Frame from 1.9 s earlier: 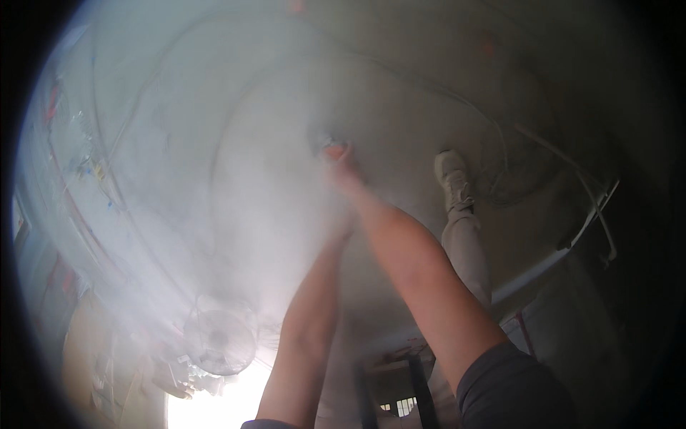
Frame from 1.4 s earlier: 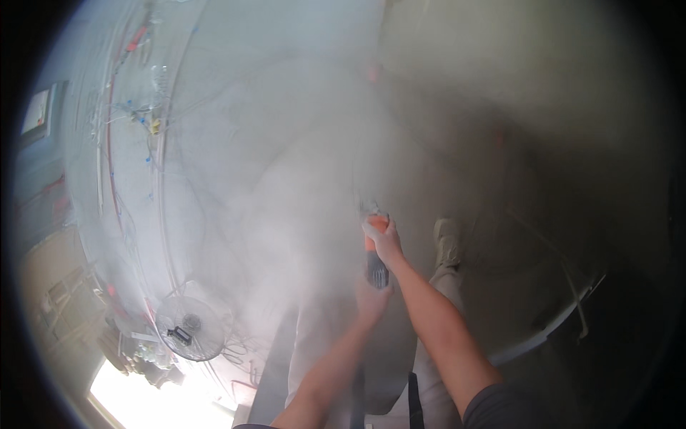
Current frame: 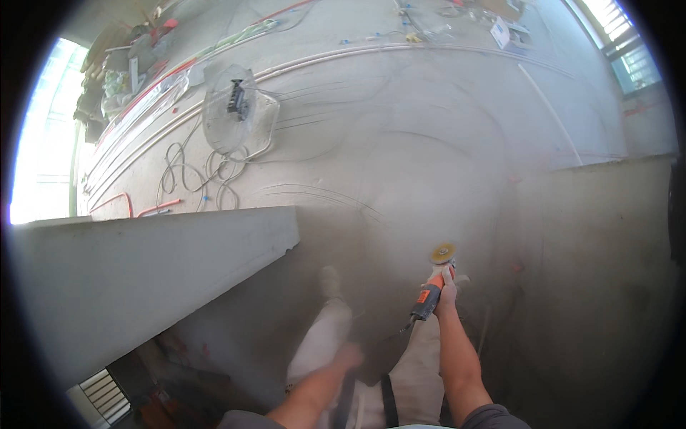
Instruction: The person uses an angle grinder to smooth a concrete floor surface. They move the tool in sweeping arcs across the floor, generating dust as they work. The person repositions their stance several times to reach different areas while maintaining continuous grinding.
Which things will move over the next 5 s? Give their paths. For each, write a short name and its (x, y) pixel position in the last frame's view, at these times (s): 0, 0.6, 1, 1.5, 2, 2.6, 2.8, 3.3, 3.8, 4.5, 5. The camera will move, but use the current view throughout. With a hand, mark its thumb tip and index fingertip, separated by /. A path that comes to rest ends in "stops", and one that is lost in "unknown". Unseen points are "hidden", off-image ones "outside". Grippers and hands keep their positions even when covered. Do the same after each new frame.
orange and black angle grinder: (432, 291) (440, 297) (458, 296) (436, 299) (429, 292) (431, 285) (427, 284) (410, 287) (411, 291) (412, 294) (413, 297)
left hand: (359, 358)/(355, 354) (362, 361)/(357, 357) (357, 346)/(353, 341) (330, 331)/(326, 327) (329, 328)/(325, 324) (328, 332)/(325, 328) (326, 337)/(325, 331) (348, 325)/(344, 314) (412, 315)/(400, 309) (422, 314)/(412, 314) (424, 317)/(412, 318)
right hand: (445, 268)/(436, 270) (457, 278)/(448, 276) (477, 281)/(462, 283) (455, 287)/(442, 288) (445, 279)/(430, 282) (447, 269)/(432, 273) (438, 269)/(430, 272) (414, 274)/(413, 274) (410, 279)/(414, 280) (408, 284)/(415, 289) (409, 287)/(414, 289)

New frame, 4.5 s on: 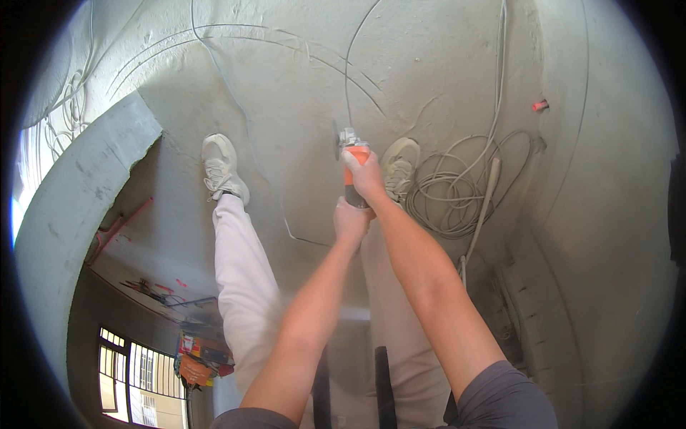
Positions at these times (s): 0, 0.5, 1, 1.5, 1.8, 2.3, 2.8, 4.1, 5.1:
orange and black angle grinder: (355, 168) (359, 170) (361, 169) (359, 168) (359, 168) (357, 163) (358, 157) (358, 139) (347, 121)
left hand: (376, 208)/(359, 206) (381, 207)/(363, 206) (376, 204)/(362, 204) (375, 203)/(360, 204) (373, 200)/(360, 204) (373, 192)/(359, 199) (374, 187)/(363, 195) (375, 172)/(366, 180) (367, 154)/(353, 166)
right hand: (344, 152)/(362, 153) (349, 155)/(361, 152) (351, 153)/(358, 153) (349, 152)/(357, 152) (349, 151)/(360, 150) (348, 145)/(361, 145) (346, 139)/(360, 139) (345, 120)/(361, 122) (336, 104)/(363, 106)

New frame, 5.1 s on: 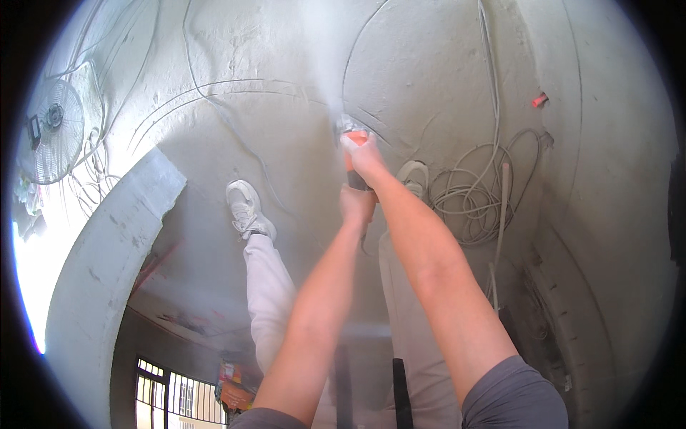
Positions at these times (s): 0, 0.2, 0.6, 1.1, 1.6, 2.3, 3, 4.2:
orange and black angle grinder: (355, 153) (354, 152) (353, 147) (350, 142) (345, 134) (342, 131) (340, 124) (337, 110)
left hand: (377, 182)/(367, 194) (378, 178)/(368, 191) (377, 182)/(362, 186) (371, 174)/(364, 185) (365, 168)/(354, 180) (358, 173)/(349, 174) (354, 160)/(347, 167) (350, 147)/(341, 153)
right hand: (342, 139)/(368, 136) (341, 138)/(363, 135) (339, 132)/(358, 129) (337, 124)/(358, 127) (335, 117)/(344, 120) (332, 111)/(345, 118) (332, 103)/(351, 110) (329, 88)/(357, 98)

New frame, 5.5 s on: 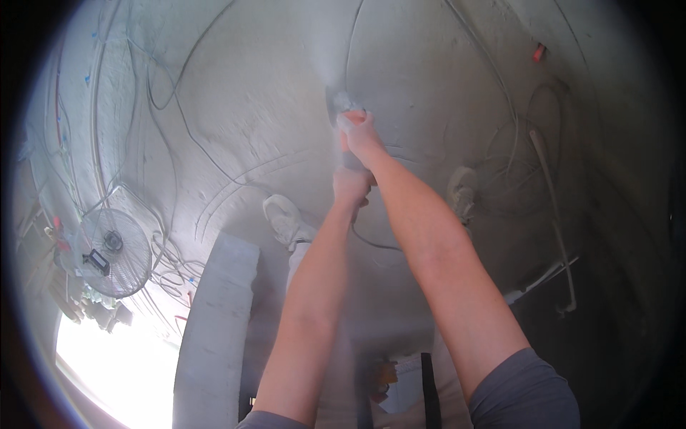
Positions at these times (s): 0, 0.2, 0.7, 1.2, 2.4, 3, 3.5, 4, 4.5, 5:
orange and black angle grinder: (352, 135) (351, 133) (348, 131) (346, 130) (339, 106) (338, 95) (337, 85) (337, 79) (336, 70) (337, 61)
left hand: (376, 175)/(368, 176) (371, 174)/(367, 176) (364, 171)/(361, 177) (361, 169)/(358, 173) (356, 151)/(347, 148) (350, 132)/(345, 140) (345, 132)/(340, 132) (348, 125)/(340, 124) (348, 119)/(340, 115) (346, 100)/(338, 105)
right hand: (337, 117)/(362, 114) (340, 116)/(364, 115) (335, 116)/(363, 116) (336, 113)/(363, 117) (331, 88)/(362, 95) (330, 91)/(364, 86) (329, 71)/(363, 75) (330, 60)/(361, 72) (329, 53)/(363, 64) (330, 43)/(367, 56)

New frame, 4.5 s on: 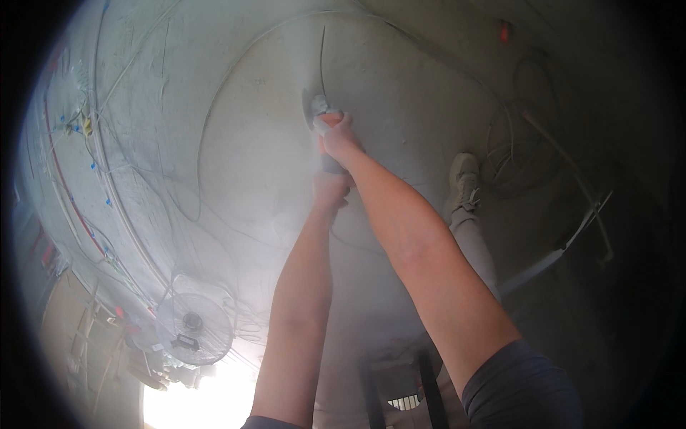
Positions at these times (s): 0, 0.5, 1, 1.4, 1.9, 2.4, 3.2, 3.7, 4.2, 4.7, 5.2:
orange and black angle grinder: (329, 137) (326, 129) (323, 124) (323, 121) (323, 115) (321, 109) (320, 98) (318, 92) (317, 88) (316, 83) (317, 77)
left hand: (355, 181)/(348, 179) (348, 165)/(343, 171) (346, 170)/(340, 168) (347, 168)/(340, 166) (344, 162)/(338, 160) (341, 157)/(335, 155) (337, 143)/(332, 145) (335, 141)/(330, 139) (335, 134)/(328, 134) (333, 132)/(328, 130) (330, 128)/(325, 123)
right hand: (317, 123)/(349, 114) (313, 113)/(349, 106) (311, 107)/(344, 97) (311, 104)/(344, 96) (311, 99)/(343, 91) (308, 93)/(344, 85) (309, 87)/(339, 75) (306, 75)/(342, 75) (307, 71)/(342, 70) (307, 67)/(343, 64) (308, 62)/(345, 61)

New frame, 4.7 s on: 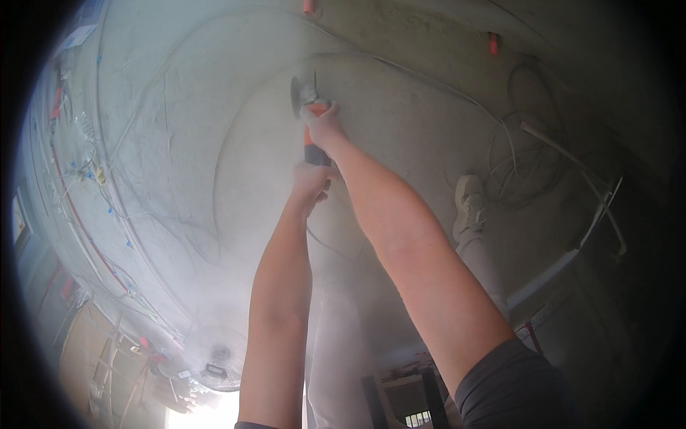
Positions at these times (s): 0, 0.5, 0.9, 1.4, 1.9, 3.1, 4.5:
orange and black angle grinder: (314, 127) (313, 121) (314, 118) (314, 118) (313, 118) (315, 115) (481, 260)
left hand: (335, 174)/(330, 172) (331, 171)/(326, 167) (332, 169)/(327, 165) (330, 170)/(325, 165) (332, 169)/(326, 163) (330, 160)/(325, 161) (497, 313)/(482, 307)
right hand: (303, 110)/(338, 102) (303, 106)/(339, 98) (303, 104)/(339, 97) (302, 106)/(339, 97) (298, 111)/(338, 98) (306, 93)/(320, 94) (473, 237)/(464, 232)

